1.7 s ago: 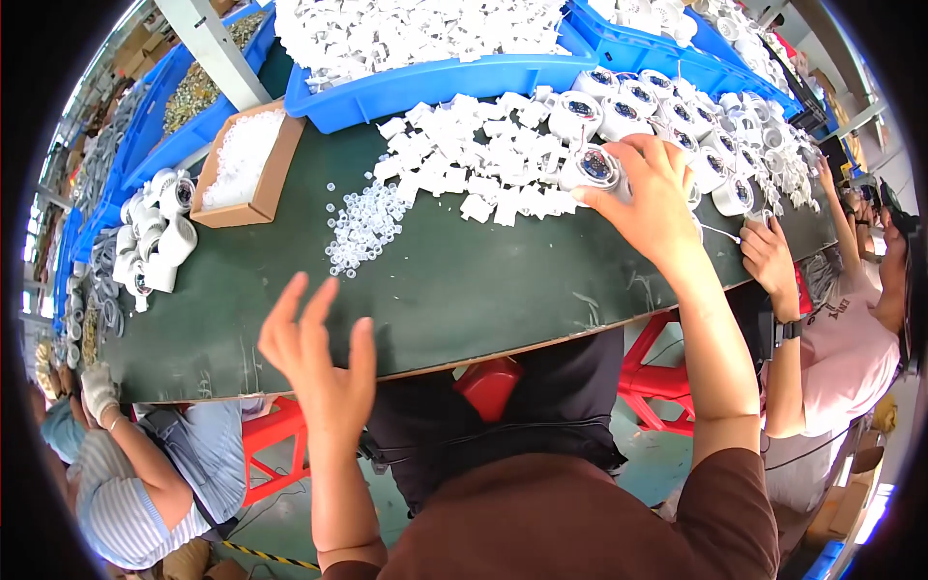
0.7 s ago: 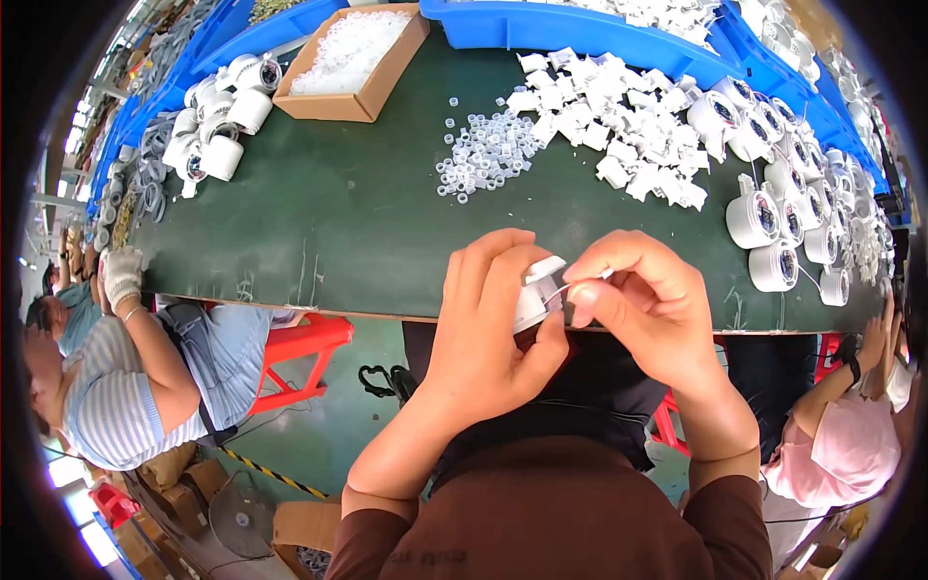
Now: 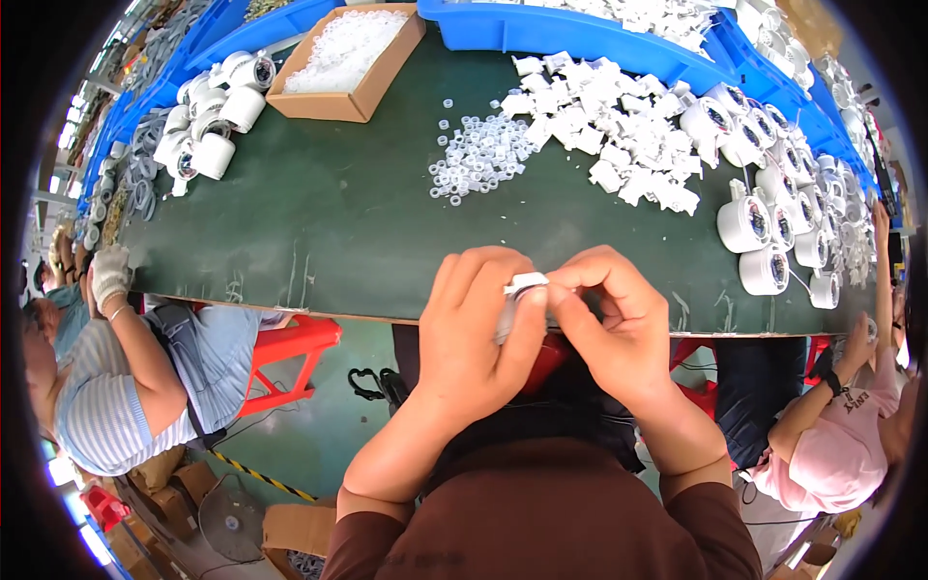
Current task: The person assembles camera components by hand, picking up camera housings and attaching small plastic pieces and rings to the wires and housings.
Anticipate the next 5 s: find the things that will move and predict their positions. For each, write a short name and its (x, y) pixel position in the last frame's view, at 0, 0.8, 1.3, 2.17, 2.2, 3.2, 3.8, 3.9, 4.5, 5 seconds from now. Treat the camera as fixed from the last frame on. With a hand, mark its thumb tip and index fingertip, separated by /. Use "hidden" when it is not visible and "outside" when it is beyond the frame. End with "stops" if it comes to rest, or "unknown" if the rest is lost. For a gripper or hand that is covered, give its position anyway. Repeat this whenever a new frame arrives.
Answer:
white camera housing with wire: (518, 304) (467, 305) (485, 297) (458, 311) (457, 310) (463, 303) (481, 303) (481, 306) (482, 306) (285, 190)
small white plastic cover piece: hidden (580, 261) (513, 279) (486, 286) (485, 285) (492, 281) hidden hidden hidden hidden
small translucent plastic ring: hidden hidden hidden hidden hidden (505, 242) (506, 275) hidden hidden hidden
left hand: (522, 296)/(523, 276) (480, 280)/(480, 266) (481, 299)/(495, 255) (494, 302)/(479, 270) (493, 303)/(478, 271) (486, 297)/(481, 265) (500, 293)/(489, 263) (503, 293)/(492, 263) (492, 298)/(489, 280) (373, 246)/(302, 190)
right hand: (549, 297)/(548, 286) (583, 280)/(565, 233) (519, 311)/(507, 255) (517, 292)/(510, 274) (515, 293)/(508, 276) (522, 252)/(510, 240) (515, 278)/(504, 259) (510, 271)/(499, 253) (510, 272)/(493, 264) (730, 234)/(764, 197)

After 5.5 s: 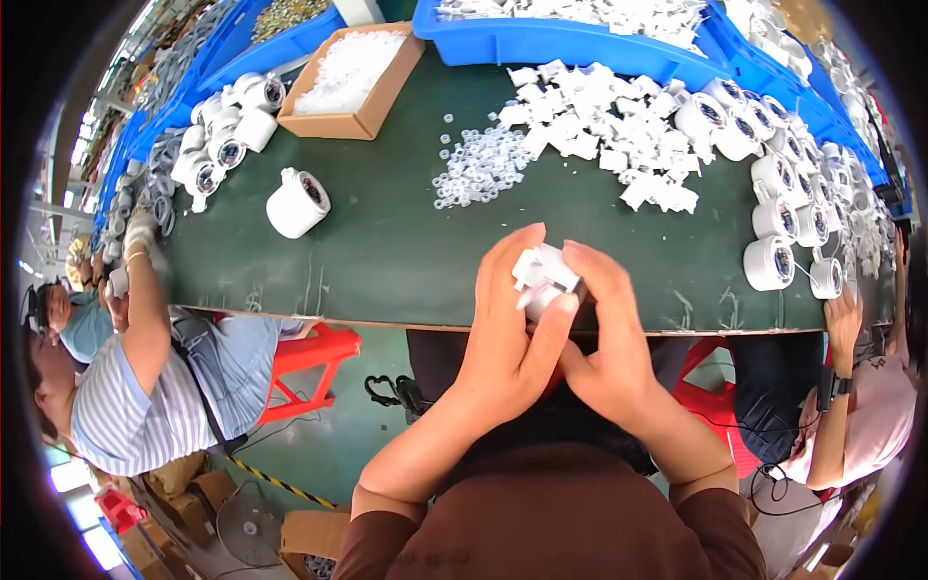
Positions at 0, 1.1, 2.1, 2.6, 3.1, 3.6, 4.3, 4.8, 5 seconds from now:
white camera housing with wire: (544, 283) (503, 311) (503, 313) (499, 311) (482, 302) (466, 299) stops
small white plastic cover piece: hidden hidden hidden (604, 205) (581, 258) (510, 288) (489, 277) (487, 284) (485, 287)
left hand: (558, 306)/(532, 239) (511, 295)/(512, 283) (505, 291)/(509, 283) (504, 290)/(506, 282) (484, 281)/(490, 274) (479, 278)/(478, 250) (477, 292)/(480, 252) (476, 295)/(482, 260) (469, 297)/(480, 263)
right hand: (556, 327)/(574, 253) (542, 302)/(530, 290) (632, 218)/(636, 207) (624, 226)/(615, 214) (606, 262)/(581, 240) (523, 307)/(505, 260) (493, 307)/(495, 264) (490, 314)/(493, 272) (490, 315)/(493, 276)

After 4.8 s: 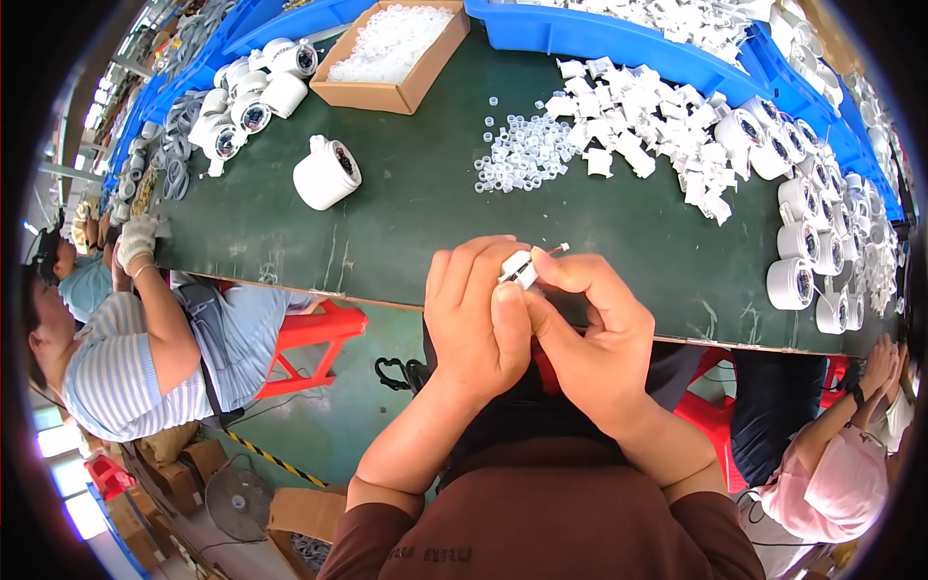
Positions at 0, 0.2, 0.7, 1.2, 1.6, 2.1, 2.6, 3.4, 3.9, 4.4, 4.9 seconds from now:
white camera housing with wire: (513, 281) (511, 284) (494, 301) (477, 285) (483, 279) (502, 287) (508, 295) (498, 294) (349, 167) (273, 130) (270, 138)
white camera housing with wire: (790, 283) (790, 283) (790, 283) (790, 283) (790, 283) (790, 283) (790, 283) (790, 283) (790, 283) (790, 283) (771, 283)
small white plastic cover piece: (526, 274) (523, 277) (492, 275) (498, 256) (503, 252) (522, 265) hidden hidden hidden hidden hidden
small translucent plastic ring: hidden hidden hidden hidden (511, 188) (552, 190) (533, 271) (525, 261) hidden hidden hidden
left hand: (516, 284)/(522, 249) (509, 286)/(519, 252) (489, 283)/(499, 253) (498, 269)/(492, 242) (500, 267)/(491, 241) (512, 280)/(511, 251) (524, 287)/(518, 260) (516, 277)/(509, 259) (373, 162)/(348, 139) (329, 150)/(287, 113) (468, 275)/(470, 231)
right hand: (524, 305)/(534, 262) (524, 306)/(533, 267) (524, 284)/(524, 249) (545, 228)/(540, 220) (525, 193)/(515, 179) (563, 198)/(553, 186) (548, 276)/(533, 266) (535, 256)/(522, 247) (573, 246)/(554, 238) (559, 283)/(554, 267) (749, 293)/(786, 265)

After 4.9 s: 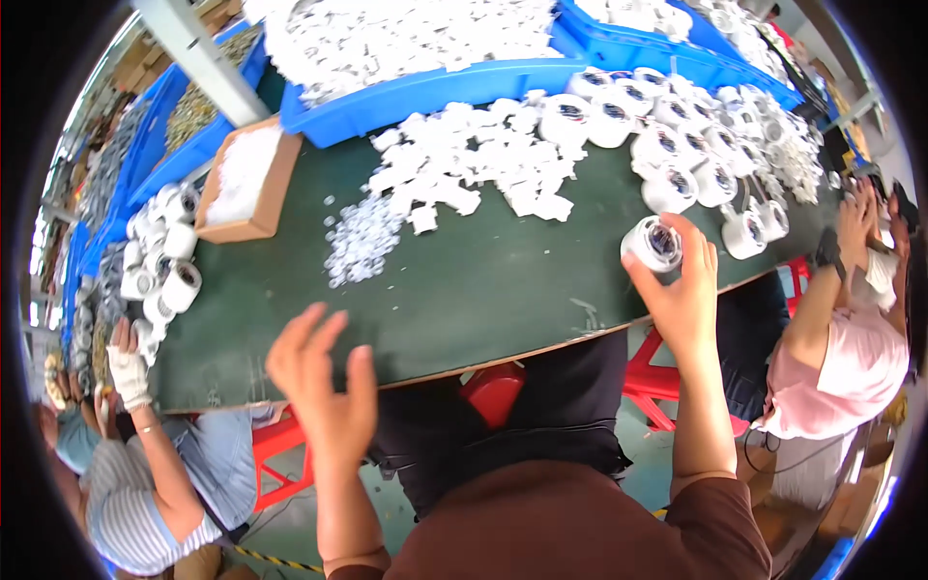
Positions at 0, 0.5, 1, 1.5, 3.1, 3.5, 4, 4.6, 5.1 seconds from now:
white camera housing with wire: (652, 244) (418, 346) (420, 362) (412, 361) (387, 354) (386, 349) (383, 361) stops
small white plastic cover piece: hidden hidden hidden hidden (402, 335) (399, 337) (380, 346) (377, 345) (380, 338)
left hand: (353, 357)/(336, 322) (441, 356)/(407, 308) (433, 358)/(420, 324) (409, 347)/(411, 333) (386, 341)/(382, 314) (383, 356)/(379, 316) (387, 361)/(374, 329) (378, 360)/(362, 341) (382, 353)/(367, 334)
right hand: (633, 264)/(662, 218) (474, 376)/(444, 310) (444, 354)/(432, 340) (431, 337)/(426, 334) (423, 353)/(394, 308) (411, 361)/(390, 318) (402, 367)/(386, 327) (408, 295)/(399, 296) (380, 261)/(375, 251)

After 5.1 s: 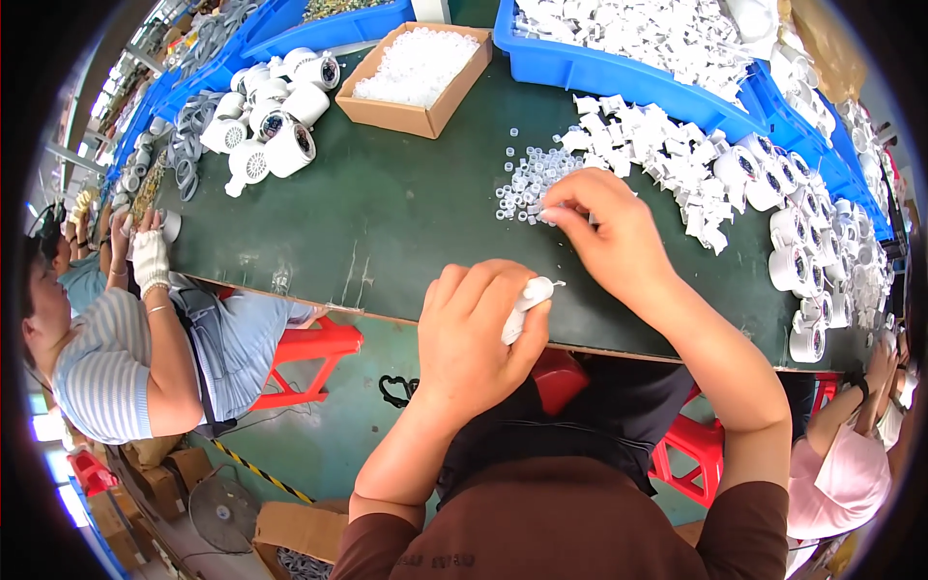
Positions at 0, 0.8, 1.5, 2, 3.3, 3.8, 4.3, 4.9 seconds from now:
white camera housing with wire: (522, 312) (531, 309) (495, 306) (319, 256) (279, 182) (250, 185) (248, 193) (248, 193)
white camera housing with wire: (806, 342) (806, 342) (806, 342) (797, 324) hidden (716, 288) (721, 290) (724, 281)
small translucent plastic ring: (544, 215) (538, 289) hidden hidden hidden hidden hidden hidden
left hand: (530, 305)/(528, 280) (537, 303)/(533, 279) (498, 298)/(496, 282) (333, 249)/(320, 240) (303, 191)/(279, 170) (287, 183)/(265, 160) (374, 202)/(354, 177) (413, 209)/(402, 198)
right hand: (554, 215)/(555, 203) (544, 288)/(537, 276) (577, 305)/(562, 290) (799, 328)/(824, 310) (706, 284)/(733, 252) (718, 279)/(749, 249) (698, 288)/(729, 255) (699, 289)/(740, 258)

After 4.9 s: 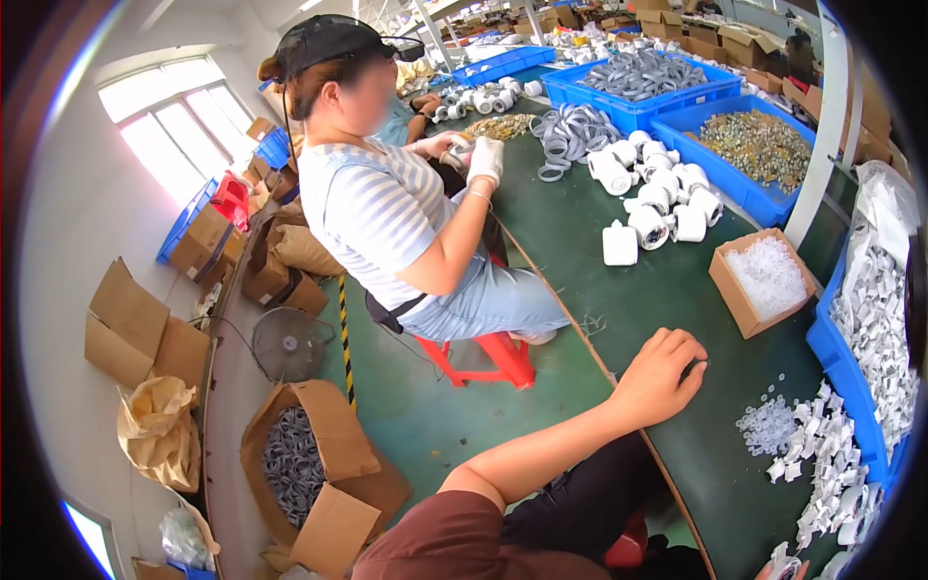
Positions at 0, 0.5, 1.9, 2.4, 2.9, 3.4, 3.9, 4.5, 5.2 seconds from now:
white camera housing with wire: (783, 567) (778, 572) (779, 575) (753, 506) (747, 519) (750, 531) (746, 528) (736, 544) (753, 517)
small white plastic cover piece: hidden hidden hidden hidden (806, 535) (806, 535) (807, 532) (755, 538) (740, 522)
left hand: (698, 370)/(699, 357) (692, 368)/(691, 363) (709, 447)/(713, 449) (711, 527)/(740, 479) (709, 523)/(744, 493) (722, 521)/(733, 514) (719, 510)/(723, 505) (720, 522)/(722, 525) (721, 508)/(742, 497)
right hand: (767, 562)/(803, 560) (770, 563)/(807, 564) (762, 579)/(798, 567) (702, 525)/(761, 503) (713, 549)/(750, 520) (731, 523)/(735, 520) (785, 543)/(809, 529) (748, 543)/(768, 523) (715, 534)/(743, 507)

